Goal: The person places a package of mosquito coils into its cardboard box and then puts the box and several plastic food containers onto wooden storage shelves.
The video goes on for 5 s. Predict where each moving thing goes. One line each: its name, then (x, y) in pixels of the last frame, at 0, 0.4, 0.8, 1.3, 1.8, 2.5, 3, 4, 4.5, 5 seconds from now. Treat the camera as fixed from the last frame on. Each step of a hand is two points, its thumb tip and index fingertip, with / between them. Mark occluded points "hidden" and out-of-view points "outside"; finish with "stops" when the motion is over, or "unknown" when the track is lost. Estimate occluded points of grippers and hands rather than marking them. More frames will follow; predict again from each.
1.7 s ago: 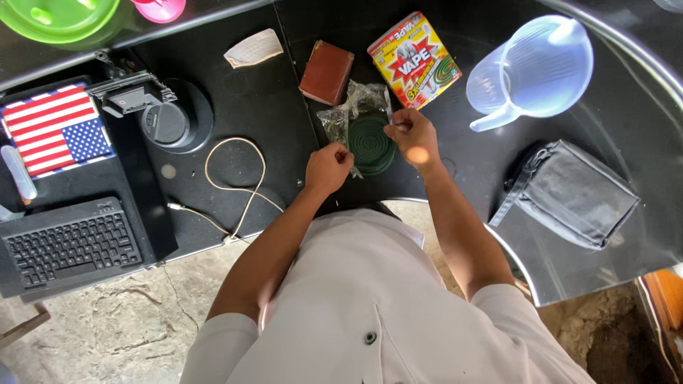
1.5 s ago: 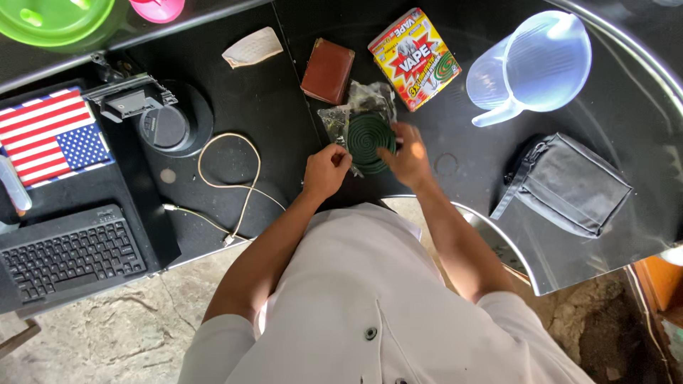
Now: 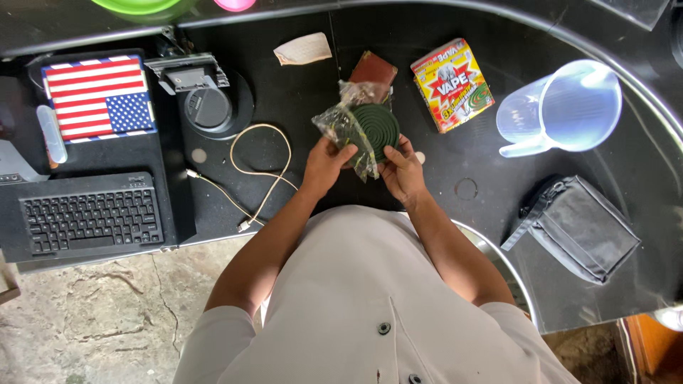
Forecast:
green mosquito coils: (371, 130) (364, 131) (355, 130) (352, 144) (345, 149) (334, 148) (356, 141) (336, 146) (354, 134) (352, 141)
clear plastic wrapper: (350, 126) (347, 130) (339, 130) (339, 145) (334, 150) (329, 148) (353, 145) (334, 151) (353, 139) (351, 143)
yellow VAPE cardboard box: (452, 85) (452, 85) (452, 85) (452, 85) (452, 85) (452, 85) (452, 85) (469, 76) (467, 95) (391, 146)
left hand: (354, 145)/(348, 134) (365, 170)/(361, 152) (344, 136)/(345, 127) (346, 159)/(344, 145) (334, 156)/(329, 139) (333, 148)/(321, 134) (355, 154)/(337, 133) (335, 155)/(314, 135) (350, 147)/(332, 118) (348, 154)/(325, 118)
right hand: (388, 147)/(392, 134) (383, 146)/(389, 133) (374, 147)/(378, 134) (380, 134)/(396, 117) (382, 152)/(383, 151) (358, 201)/(356, 193) (364, 157)/(370, 137) (421, 93)/(444, 44) (464, 110)/(463, 96) (402, 139)/(398, 127)

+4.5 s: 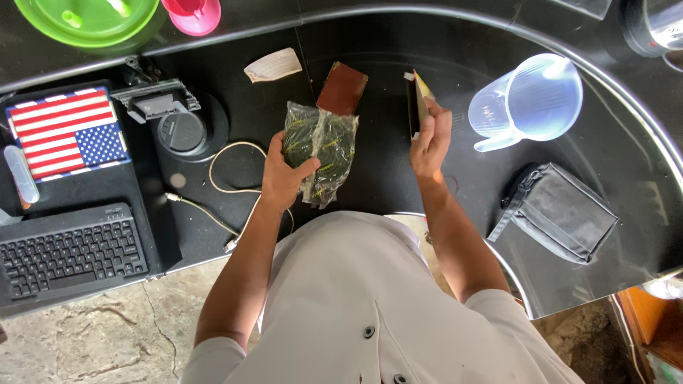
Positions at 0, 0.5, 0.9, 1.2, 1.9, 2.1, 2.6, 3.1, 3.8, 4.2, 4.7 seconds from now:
green mosquito coils: (321, 147) (317, 156) (316, 159) (315, 162) (296, 163) (300, 167) (323, 164) (333, 170) (338, 167) (328, 159) hidden
clear plastic wrapper: (321, 151) (317, 158) (315, 161) (315, 163) (297, 167) (300, 170) (322, 169) (333, 177) (338, 172) (331, 170) (329, 173)
yellow VAPE cardboard box: (420, 107) (353, 162) (325, 128) (325, 129) (321, 138) (325, 141) (341, 142) (343, 138) (342, 127) (331, 129) (320, 126)
left hand: (317, 161)/(298, 132) (315, 169)/(288, 135) (315, 175)/(281, 141) (313, 177)/(286, 145) (301, 178)/(276, 145) (308, 180)/(285, 144) (328, 184)/(320, 145) (341, 187)/(342, 154) (343, 191)/(323, 130) (333, 173)/(313, 124) (325, 155)/(285, 129)
right hand: (427, 117)/(425, 102) (369, 148)/(365, 137) (366, 140)/(370, 123) (357, 153)/(360, 135) (344, 175)/(342, 151) (342, 180)/(337, 157) (349, 159)/(354, 120) (351, 169)/(356, 128) (355, 161)/(355, 137) (348, 162)/(342, 141) (340, 168)/(328, 152)

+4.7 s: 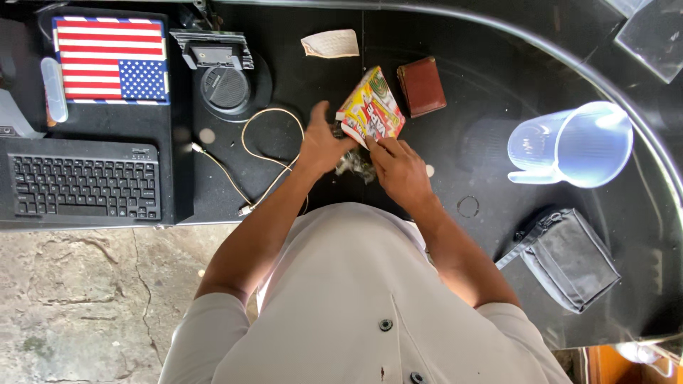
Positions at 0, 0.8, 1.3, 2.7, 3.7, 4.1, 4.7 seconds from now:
clear plastic wrapper: (353, 161) hidden hidden (375, 147) (378, 153) hidden hidden
yellow VAPE cardboard box: (371, 108) (369, 144) (367, 142) (374, 151) (369, 163) (364, 168) (360, 168)
left hand: (355, 142)/(320, 107) (364, 138)/(350, 121) (369, 153)/(369, 146) (346, 148)/(341, 133) (348, 162)/(348, 155) (346, 173)/(347, 165) (336, 157)/(343, 148)
right hand: (373, 156)/(365, 138) (388, 144)/(384, 135) (369, 164)/(376, 138) (393, 167)/(413, 151) (389, 161)/(400, 149) (385, 158)/(389, 150) (377, 154)/(381, 144)

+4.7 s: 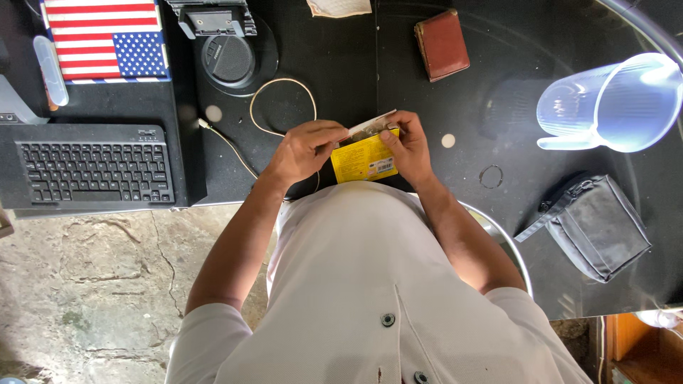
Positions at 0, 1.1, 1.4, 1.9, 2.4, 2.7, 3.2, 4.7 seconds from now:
yellow VAPE cardboard box: (364, 150) (366, 152) (366, 153) (365, 157) (363, 158) (362, 156) (314, 84) (486, 268)
left hand: (337, 140)/(345, 130) (341, 141)/(351, 131) (339, 143)/(352, 134) (339, 146)/(351, 140) (342, 154)/(348, 144) (341, 149)/(348, 137) (291, 111)/(295, 94) (466, 266)/(473, 249)
right hand: (383, 135)/(388, 123) (385, 135)/(392, 116) (385, 135)/(392, 116) (387, 135)/(388, 130) (385, 150)/(386, 138) (381, 149)/(383, 126) (351, 103)/(349, 83) (470, 313)/(493, 299)

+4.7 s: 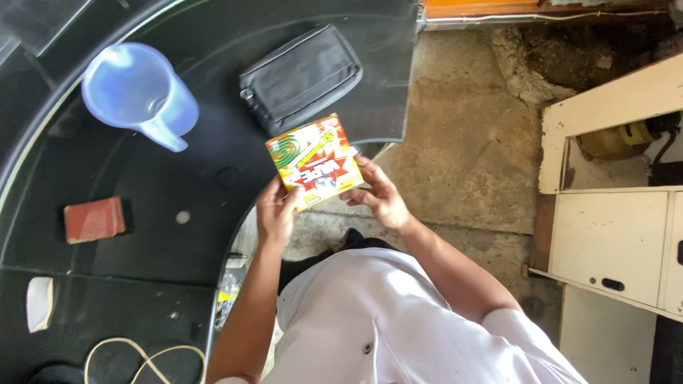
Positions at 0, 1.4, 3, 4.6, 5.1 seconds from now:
yellow VAPE cardboard box: (314, 161) (374, 73) hidden hidden hidden
left hand: (298, 188)/(292, 167) (333, 95)/(320, 80) (313, 90)/(302, 79) (255, 98)/(249, 88) (266, 108)/(258, 97)
right hand: (355, 193)/(356, 158) (401, 99)/(405, 77) (342, 64)/(336, 62) outside outside

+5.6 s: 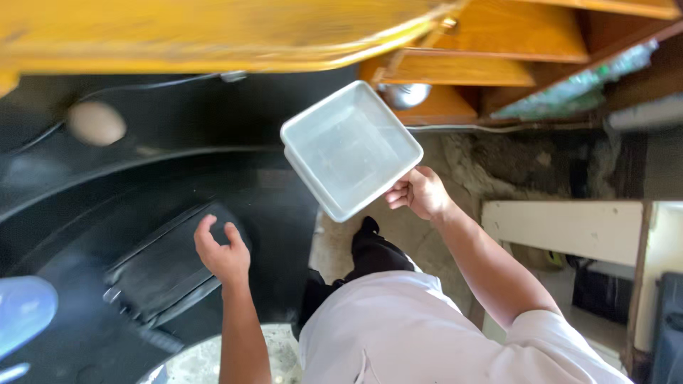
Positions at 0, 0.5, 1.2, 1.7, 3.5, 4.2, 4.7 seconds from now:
translucent plastic food container: (351, 149) (481, 79) (499, 24) (475, 1) stops
translucent plastic food container: hidden hidden hidden hidden outside (248, 36) (274, 126)
left hand: (230, 224)/(214, 218) (375, 208)/(371, 193) (381, 198)/(375, 186) (374, 200)/(368, 188) (199, 200)/(193, 193) (222, 208)/(206, 200) (254, 214)/(233, 201)
right hand: (401, 172)/(392, 181) (502, 127)/(493, 133) (519, 67)/(519, 79) (495, 14)/(487, 17) outside (271, 65)/(264, 76) (325, 162)/(321, 176)

